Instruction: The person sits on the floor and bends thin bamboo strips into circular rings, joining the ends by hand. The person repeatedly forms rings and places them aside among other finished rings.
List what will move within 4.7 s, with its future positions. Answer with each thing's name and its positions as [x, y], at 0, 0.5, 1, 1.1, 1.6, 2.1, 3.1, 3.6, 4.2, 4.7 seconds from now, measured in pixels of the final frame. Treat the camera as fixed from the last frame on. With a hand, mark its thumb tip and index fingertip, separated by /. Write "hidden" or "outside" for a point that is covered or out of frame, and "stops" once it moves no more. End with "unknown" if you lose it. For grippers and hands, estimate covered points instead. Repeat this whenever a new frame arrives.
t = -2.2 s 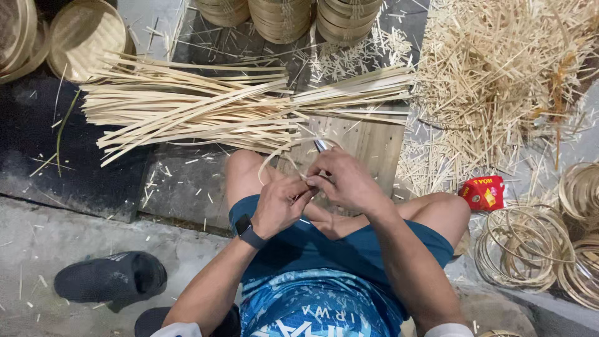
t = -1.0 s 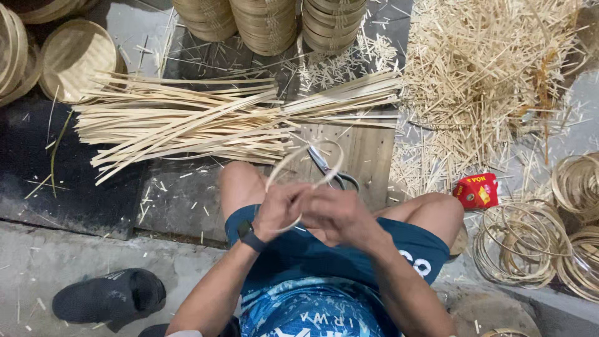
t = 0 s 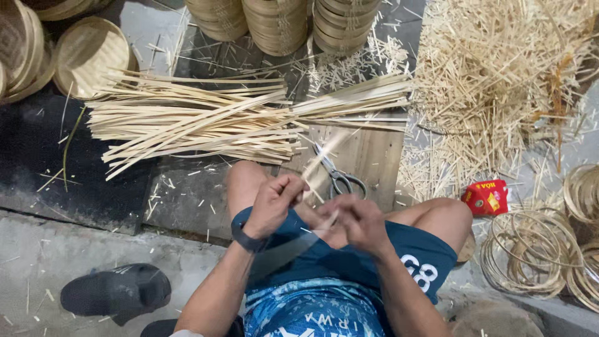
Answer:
flat bamboo strip for a ring: [314, 183] [307, 170] [341, 171] [344, 172] [319, 219] [317, 216] [311, 181] [316, 204] [259, 159] [331, 208]
thin bamboo binding strip: hidden hidden [357, 236] [357, 241] [333, 236] [310, 231] [292, 179] [299, 224] hidden hidden
left hand: [306, 186]/[312, 190] [307, 194]/[313, 184] [321, 186]/[318, 175] [323, 186]/[318, 176] [302, 189]/[306, 184] [316, 184]/[320, 184] [290, 189]/[292, 182] [292, 193]/[297, 186] [280, 195]/[281, 191] [293, 184]/[301, 187]
right hand: [329, 210]/[330, 208] [323, 193]/[325, 181] [317, 184]/[312, 179] [319, 178]/[307, 178] [306, 211]/[307, 193] [328, 186]/[333, 181] [298, 195]/[303, 198] [298, 256]/[321, 260] [406, 209]/[408, 207] [345, 193]/[354, 169]

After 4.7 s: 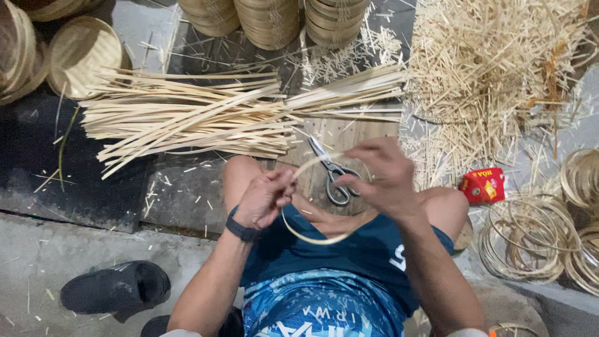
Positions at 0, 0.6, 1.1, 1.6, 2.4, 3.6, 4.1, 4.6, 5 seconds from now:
flat bamboo strip for a ring: [328, 197] [329, 240] [316, 217] [318, 225] [321, 212] hidden hidden hidden hidden
flat bamboo strip for a ring: hidden hidden hidden hidden hidden hidden hidden [315, 144] [364, 176]
thin bamboo binding strip: hidden hidden hidden hidden hidden [440, 64] [378, 155] hidden hidden
left hand: [289, 173]/[297, 176] [304, 172]/[311, 204] [288, 175]/[290, 189] [305, 179]/[292, 196] [295, 168]/[293, 184] [269, 136]/[266, 131] [235, 132]/[235, 128] [291, 161]/[296, 153] [260, 135]/[264, 132]
right hand: [341, 181]/[350, 157] [314, 209]/[311, 201] [347, 176]/[340, 191] [337, 181]/[350, 199] [352, 168]/[356, 188] [452, 56]/[437, 54] [366, 153]/[360, 157] [380, 154]/[397, 134] [477, 159]/[488, 150]

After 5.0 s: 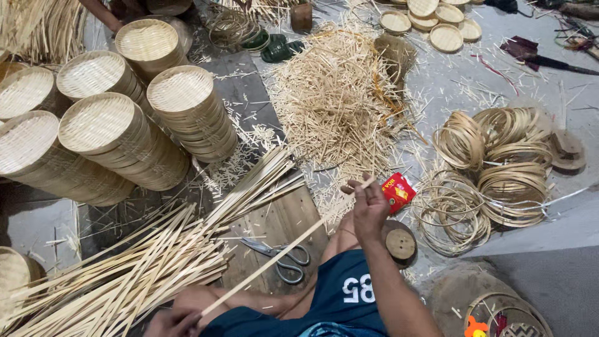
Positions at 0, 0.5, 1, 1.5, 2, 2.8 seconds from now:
flat bamboo strip for a ring: [285, 251] [217, 306] [208, 333] [209, 321] [190, 333] [196, 276]
left hand: [179, 272]/[183, 267] [91, 332]/[105, 332] [168, 311]/[170, 323] [167, 311]/[179, 306] [195, 301]/[197, 312] [189, 294]/[199, 296]
right hand: [354, 188]/[357, 177] [298, 204]/[288, 214] [214, 274]/[231, 276] [208, 291]/[202, 282] [210, 310]/[186, 314] [217, 285]/[209, 276]

